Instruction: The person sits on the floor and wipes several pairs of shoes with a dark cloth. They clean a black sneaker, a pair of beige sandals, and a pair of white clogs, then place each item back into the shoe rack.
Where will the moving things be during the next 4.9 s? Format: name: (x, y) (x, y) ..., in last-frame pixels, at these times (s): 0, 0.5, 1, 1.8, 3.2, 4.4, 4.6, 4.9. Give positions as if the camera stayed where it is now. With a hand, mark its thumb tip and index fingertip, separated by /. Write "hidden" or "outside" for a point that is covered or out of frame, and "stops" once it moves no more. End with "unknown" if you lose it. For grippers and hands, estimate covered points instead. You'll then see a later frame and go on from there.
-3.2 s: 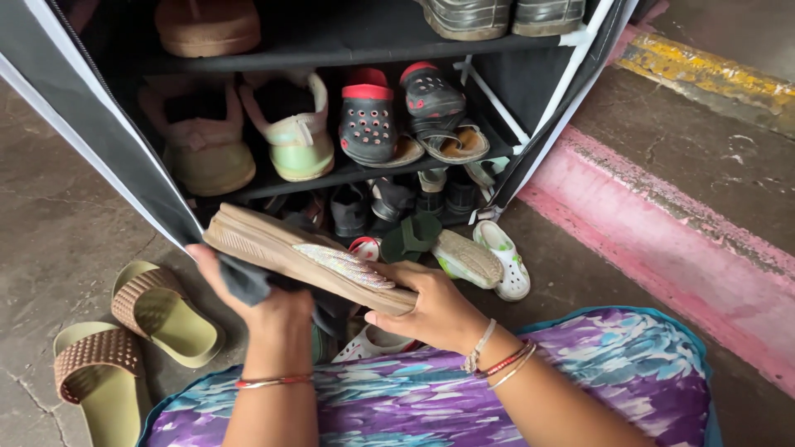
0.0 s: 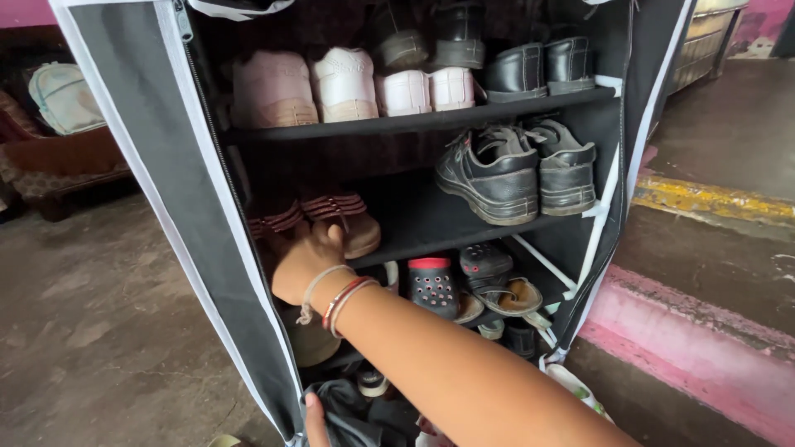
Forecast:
beige sandal with reddish straps: (344, 221) (334, 214) (329, 211) (355, 227) stops
dark grey cloth: hidden hidden hidden (389, 415) (508, 409) (476, 383) (441, 373) (443, 374)
white clog with green strap: hidden hidden hidden (542, 404) (516, 327) (530, 365) (510, 391) (511, 395)
right hand: (275, 268)/(270, 230) (323, 242)/(346, 206) (299, 241)/(329, 196) (521, 371)/(518, 351) (567, 362)/(523, 352) (565, 350)/(517, 346) (540, 360)/(502, 366) (539, 352)/(493, 356)

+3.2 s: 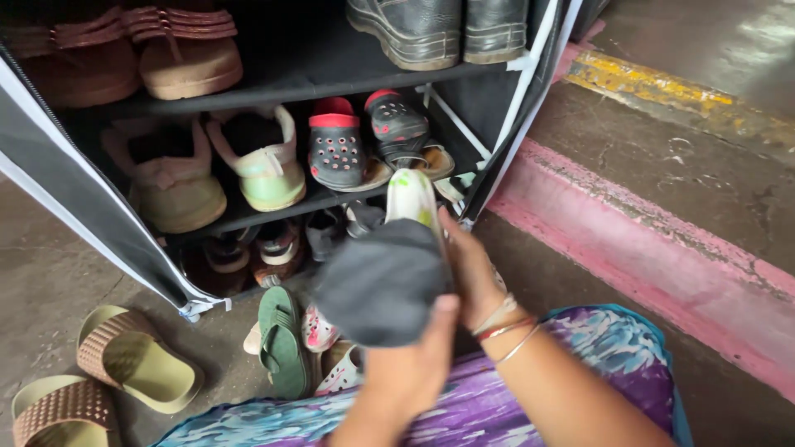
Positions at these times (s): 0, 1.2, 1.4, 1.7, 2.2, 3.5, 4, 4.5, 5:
dark grey cloth: (380, 286) (357, 263) (325, 255) (321, 254) (376, 274) (313, 260) (308, 257) (323, 262) (380, 286)
white clog with green strap: (412, 209) (420, 247) (395, 271) (393, 275) (413, 247) (394, 314) (395, 327) (395, 295) (430, 235)
left hand: (429, 300)/(423, 292) (379, 259)/(407, 298) (337, 249)/(358, 284) (347, 246)/(363, 274) (413, 280)/(407, 257) (328, 253)/(345, 277) (318, 250)/(328, 269) (346, 257)/(358, 287) (423, 281)/(403, 295)
right hand: (453, 242)/(414, 233) (454, 231)/(408, 227) (426, 240)/(386, 246) (423, 232)/(378, 236) (439, 229)/(411, 230) (391, 291)/(362, 277) (391, 306)/(356, 281) (398, 266)/(376, 270) (441, 229)/(431, 218)

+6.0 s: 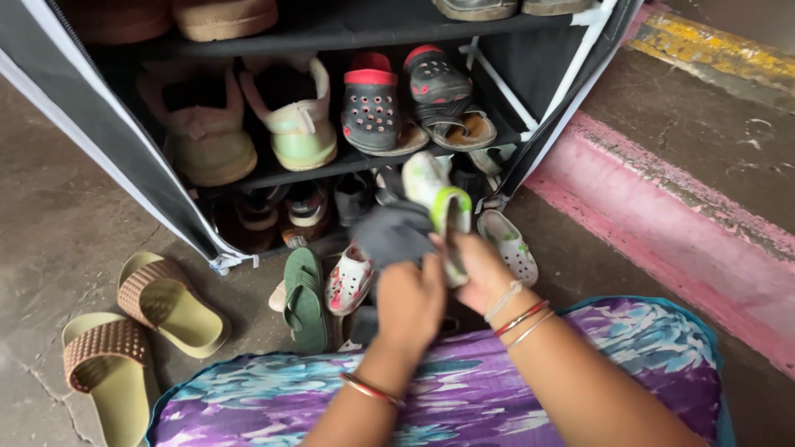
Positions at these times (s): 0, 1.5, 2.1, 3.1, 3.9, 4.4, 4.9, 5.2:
dark grey cloth: (395, 235) (373, 225) (424, 257) (367, 238) (408, 266) (385, 239) (394, 256) (429, 249)
white clog with green strap: (439, 209) (424, 235) (453, 198) (428, 239) (458, 224) (466, 209) (428, 198) (466, 190)
left hand: (431, 248)/(427, 267) (421, 239)/(412, 230) (462, 269)/(456, 268) (394, 238)/(397, 222) (440, 275)/(418, 288) (350, 215)/(383, 201) (430, 235)/(433, 247) (461, 269)/(457, 253)
right hand: (438, 229)/(422, 225) (421, 241)/(407, 218) (456, 215)/(452, 210) (448, 202)/(420, 194) (492, 198)/(468, 176) (510, 178)/(465, 158) (441, 197)/(438, 169) (495, 168)/(472, 157)

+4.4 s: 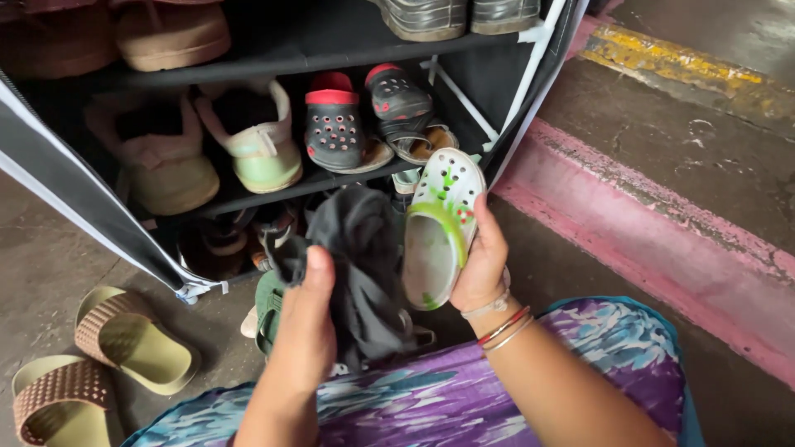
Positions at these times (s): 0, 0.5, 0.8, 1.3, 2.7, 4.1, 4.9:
dark grey cloth: (358, 267) (371, 279) (405, 271) (422, 296) (405, 308) (419, 308) (423, 308)
white clog with green strap: (441, 227) (399, 211) (438, 202) (477, 206) (465, 212) (450, 205) (437, 213)
left hand: (320, 246)/(355, 226) (406, 256)/(411, 267) (438, 289)/(434, 274) (481, 314)/(465, 290) (449, 274)/(446, 271) (457, 294)/(452, 280) (495, 342)/(464, 288)
right hand: (482, 195)/(437, 177) (415, 216)/(412, 188) (468, 184)/(446, 174) (489, 176)/(461, 158) (477, 199)/(496, 167) (468, 194)/(466, 156) (476, 192)/(423, 188)

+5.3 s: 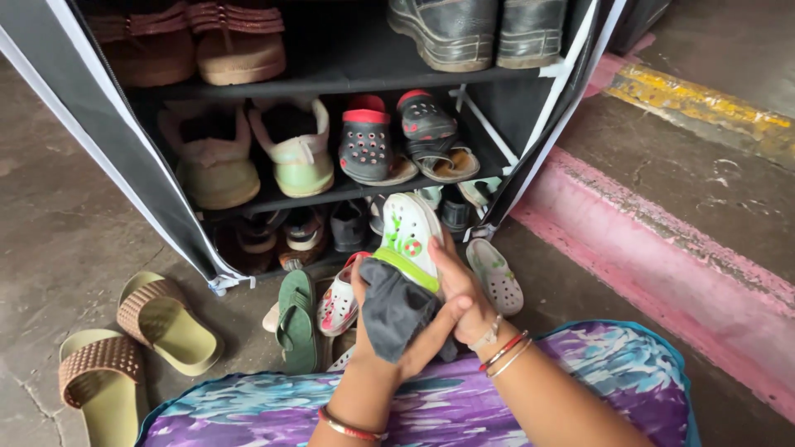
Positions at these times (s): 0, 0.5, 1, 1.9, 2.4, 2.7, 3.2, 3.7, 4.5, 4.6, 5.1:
dark grey cloth: (395, 308) (428, 312) (403, 320) (303, 250) (282, 267) (265, 281) (273, 283) (291, 297) (397, 255) (369, 240) (375, 242)
white clog with green strap: (410, 242) (455, 242) (436, 256) (373, 61) (361, 25) (382, 46) stops
white clog with green marks: (494, 276) (494, 276) (494, 276) (494, 276) (494, 276) (494, 276) (476, 258) (428, 248) (460, 264) (434, 250) (412, 223)
left hand: (468, 307)/(428, 251) (479, 334)/(455, 286) (456, 338)/(415, 280) (347, 238)/(327, 222) unknown
right hand: (438, 243)/(415, 216) (483, 216)/(441, 221) (453, 221)/(413, 235) (384, 92)/(405, 65) (378, 28)/(390, 9) (431, 147)/(428, 126) (477, 283)/(483, 263) (448, 236)/(445, 247) (460, 233)/(405, 234) (453, 231)/(390, 231) (455, 217)/(405, 223)

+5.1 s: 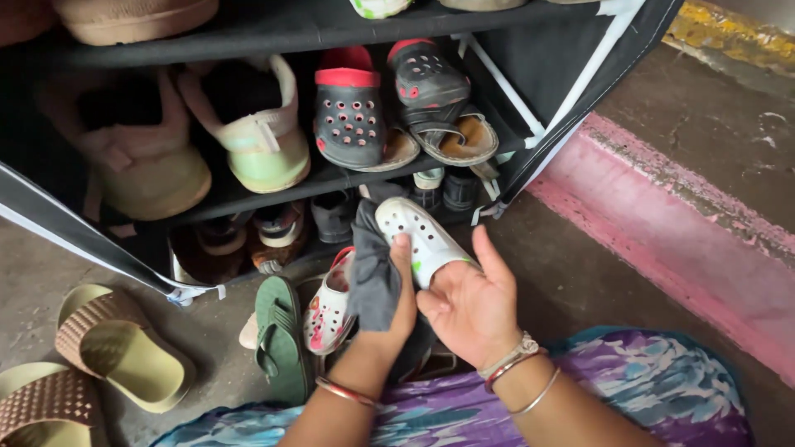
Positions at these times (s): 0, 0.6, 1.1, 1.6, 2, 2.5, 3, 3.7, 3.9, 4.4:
dark grey cloth: (373, 267) (364, 260) (441, 293) (340, 238) (400, 267) (399, 262) (308, 263) (348, 266) (391, 284) (392, 288)
white clog with green marks: (422, 243) (415, 239) (474, 212) (413, 267) (447, 239) (444, 221) (409, 287) (432, 277) (461, 287) (469, 286)
left hand: (397, 230)/(371, 202) (385, 219)/(383, 197) (476, 280)/(465, 248) (380, 224)/(375, 199) (445, 267)/(435, 235) (432, 279)/(430, 238) (353, 235)/(358, 228) (398, 278)/(379, 253) (439, 310)/(407, 249) (438, 317)/(405, 253)
right hand: (477, 226)/(411, 234) (446, 246)/(410, 231) (520, 208)/(448, 196) (469, 254)/(389, 259) (509, 233)/(418, 218) (499, 240)/(421, 219) (385, 360)/(374, 306) (388, 327)/(395, 307) (395, 342)/(411, 326) (400, 337)/(417, 327)

